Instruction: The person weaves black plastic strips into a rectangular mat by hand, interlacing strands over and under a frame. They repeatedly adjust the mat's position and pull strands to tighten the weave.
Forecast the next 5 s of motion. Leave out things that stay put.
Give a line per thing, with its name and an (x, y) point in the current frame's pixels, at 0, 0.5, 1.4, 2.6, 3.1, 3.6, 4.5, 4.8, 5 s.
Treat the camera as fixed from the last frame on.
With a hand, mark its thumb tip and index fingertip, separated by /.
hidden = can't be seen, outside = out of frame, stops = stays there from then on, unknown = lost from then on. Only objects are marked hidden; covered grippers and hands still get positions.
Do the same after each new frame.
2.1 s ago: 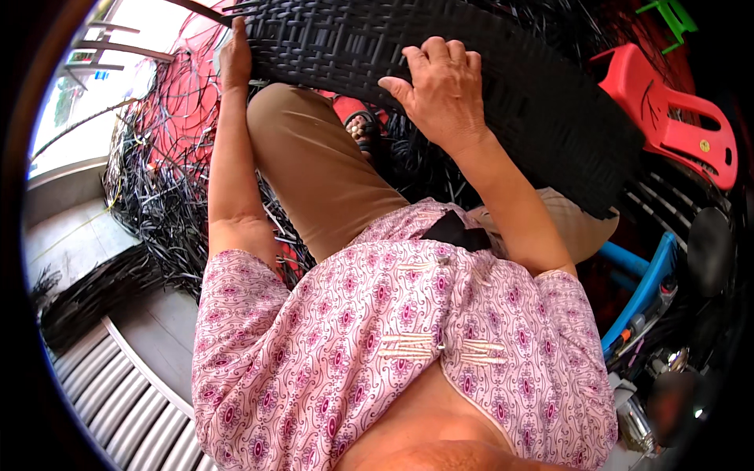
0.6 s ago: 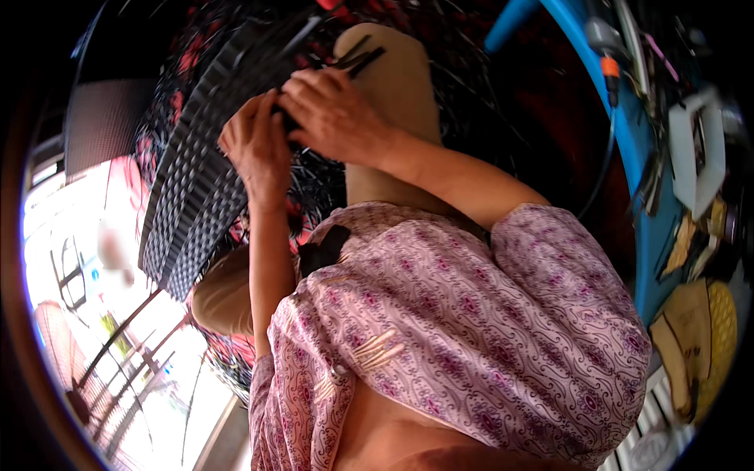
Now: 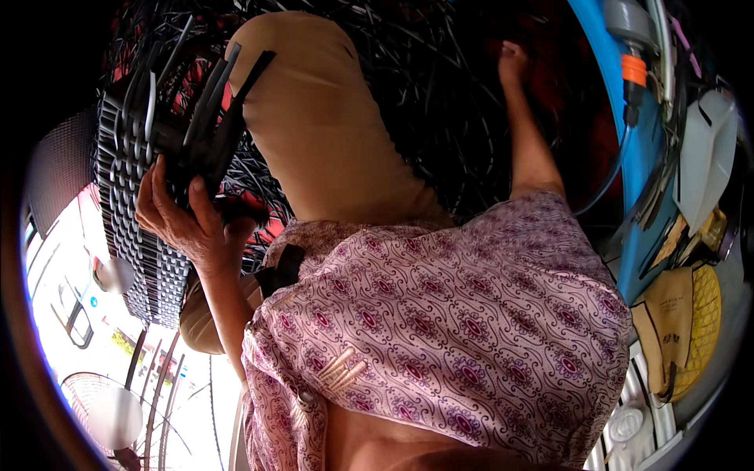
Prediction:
black woven plastic mat: (139, 206) (138, 208) (157, 221) (170, 207) stops
black plastic weaving strip: (226, 118) (228, 118) (221, 126) (212, 276) (239, 232) (215, 230) (219, 239) (220, 236) (229, 234)
left hand: (192, 175)/(160, 156) (196, 175)/(159, 160) (243, 186)/(168, 156) (209, 287)/(200, 282) (227, 255)/(216, 249) (191, 270)/(180, 254) (177, 274)/(182, 247) (176, 266)/(184, 245) (184, 260)/(191, 243)
right hand: (503, 46)/(504, 42) (507, 74)/(504, 71) (508, 55)/(513, 57) (415, 119)/(399, 75) (242, 228)/(252, 213) (279, 202)/(281, 198) (277, 215)/(264, 207) stops

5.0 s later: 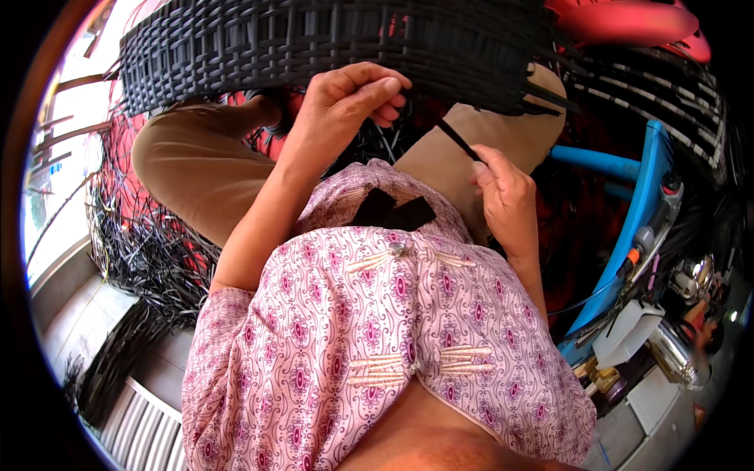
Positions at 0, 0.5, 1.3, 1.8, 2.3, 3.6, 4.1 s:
black woven plastic mat: (336, 35) (352, 22) (337, 49) (337, 49) (342, 47) (340, 52) (335, 50)
black plastic weaving strip: (448, 130) (502, 110) (510, 87) (499, 85) (490, 82) (490, 85) (486, 86)
left hand: (395, 80)/(406, 84) (458, 106)/(474, 71) (429, 131)/(470, 111) (479, 85)/(458, 72) (467, 76)/(455, 70) (466, 81)/(460, 73) (468, 86)/(461, 77)
right hand: (479, 168)/(473, 152) (513, 134)/(499, 128) (525, 102)/(517, 89) (518, 103)/(512, 92) (511, 98)/(507, 87) (510, 92)/(514, 102) (504, 96)/(508, 102)

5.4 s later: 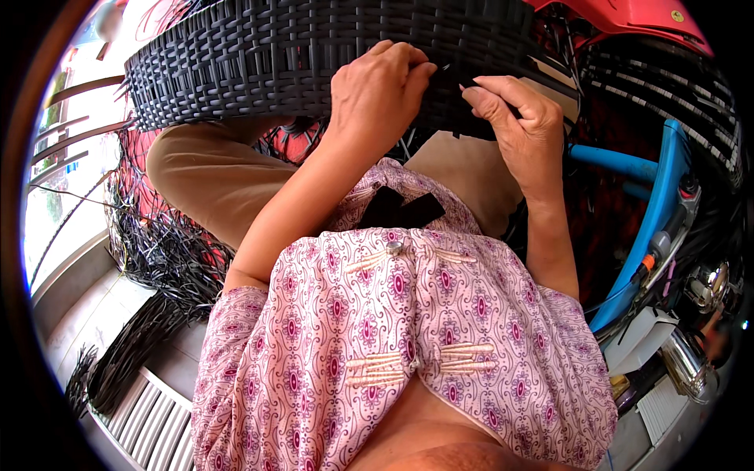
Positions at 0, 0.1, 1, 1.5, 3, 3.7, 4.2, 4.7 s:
black woven plastic mat: (330, 53) (328, 54) (334, 53) (337, 49) (296, 46) (315, 45) stops
black plastic weaving strip: (449, 77) (451, 78) (460, 63) (449, 78) (381, 94) (411, 62) (403, 62) (393, 63)
left hand: (430, 64)/(415, 61) (434, 70)/(416, 61) (433, 67)/(419, 60) (428, 69)/(420, 62) (352, 104)/(341, 105) (388, 56)/(375, 51) (379, 56)/(374, 53) (377, 59)/(373, 52)
right hand: (467, 94)/(472, 86) (468, 90)/(473, 82) (463, 88)/(474, 76) (466, 81)/(469, 75) (370, 114)/(371, 81) (430, 69)/(435, 71) (423, 69)/(428, 73) (407, 63)/(418, 66)

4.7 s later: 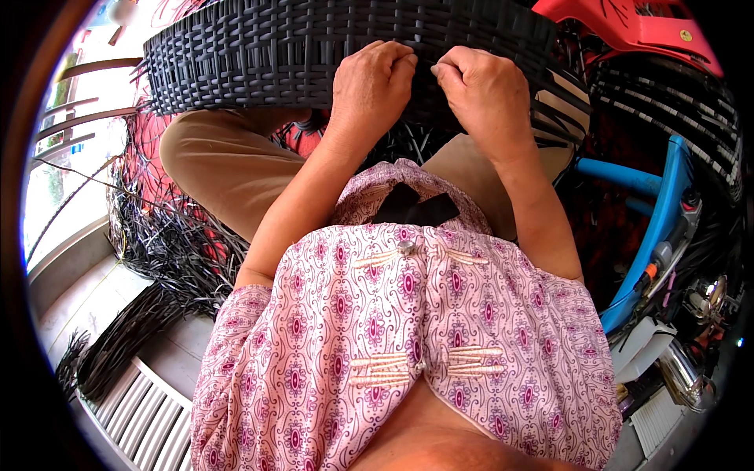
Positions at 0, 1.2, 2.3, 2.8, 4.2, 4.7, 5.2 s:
black woven plastic mat: (353, 35) (342, 50) (374, 67) (337, 30) (314, 44) (342, 36) (337, 39)
black plastic weaving strip: (424, 65) (381, 53) (389, 63) (378, 45) (321, 63) (355, 54) (336, 48)
left hand: (409, 59)/(405, 53) (350, 49)/(350, 45) (374, 43)/(358, 38) (366, 58)/(365, 51) (306, 74)/(305, 72) (342, 52)/(328, 50) (329, 55)/(327, 48)
right hand: (439, 66)/(449, 70) (409, 57)/(408, 50) (399, 47)/(409, 49) (389, 62)/(403, 62) (335, 74)/(337, 68) (363, 57)/(364, 55) (346, 58)/(351, 52)

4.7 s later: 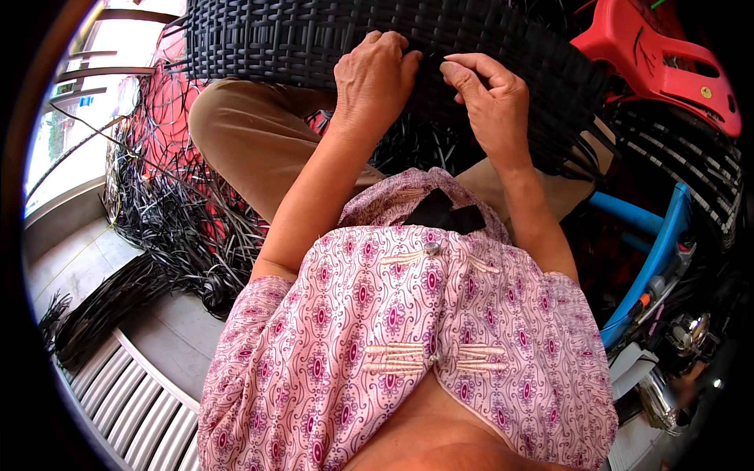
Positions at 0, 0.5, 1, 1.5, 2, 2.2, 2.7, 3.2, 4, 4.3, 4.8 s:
black woven plastic mat: (418, 38) (415, 39) (408, 34) (398, 38) (386, 40) (393, 38) (394, 38) (392, 36) (394, 32) (377, 36) (372, 36)
black plastic weaving strip: (432, 59) (412, 48) (407, 51) (367, 47) (362, 50) (392, 42) (378, 43) (378, 41) (363, 45) (314, 42) (328, 34)
left hand: (416, 53)/(401, 47) (403, 52)/(399, 45) (401, 57)/(399, 49) (334, 48)/(335, 51) (338, 43)/(339, 44) (371, 45)/(358, 42) (364, 46)/(361, 41) (363, 48)/(361, 45) (349, 45)/(347, 48) (274, 47)/(277, 48) (308, 34)/(309, 35)
right hand: (446, 66)/(444, 63) (422, 60)/(428, 56) (414, 56)/(419, 50) (395, 67)/(405, 40) (389, 64)/(393, 57) (409, 54)/(412, 53) (394, 54)/(399, 48) (393, 54)/(396, 48) (372, 57)/(381, 39) (356, 57)/(356, 26) (345, 37)/(350, 35)

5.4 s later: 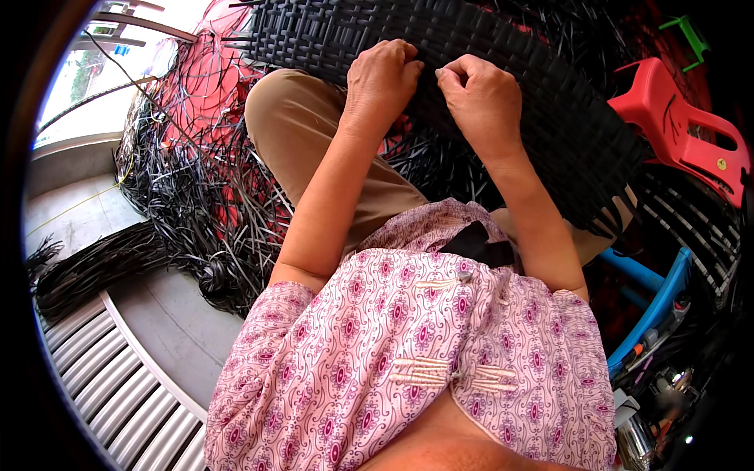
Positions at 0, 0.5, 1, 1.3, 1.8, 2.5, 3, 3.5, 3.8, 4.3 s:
black woven plastic mat: (469, 68) (465, 64) (461, 64) (456, 65) (459, 62) (459, 63) (454, 63) (451, 63) (449, 65) (505, 96)
black plastic weaving strip: (429, 65) (422, 56) (416, 62) (393, 56) (390, 45) (390, 36) (389, 42) (385, 46) (382, 44) (373, 62)
left hand: (418, 61)/(407, 52) (412, 61)/(409, 50) (406, 61)/(402, 59) (370, 49)/(369, 54) (370, 46)/(365, 49) (381, 50)/(369, 45) (377, 49)/(375, 41) (375, 48)/(373, 41) (376, 47)/(377, 44) (342, 37)/(345, 40)
right hand: (445, 70)/(450, 75) (429, 67)/(441, 70) (421, 66)/(436, 64) (417, 76)/(420, 53) (404, 55)/(404, 32) (397, 33)/(397, 29) (396, 46)/(405, 40) (392, 49)/(400, 49) (388, 47)/(395, 46) (433, 72)/(455, 50)

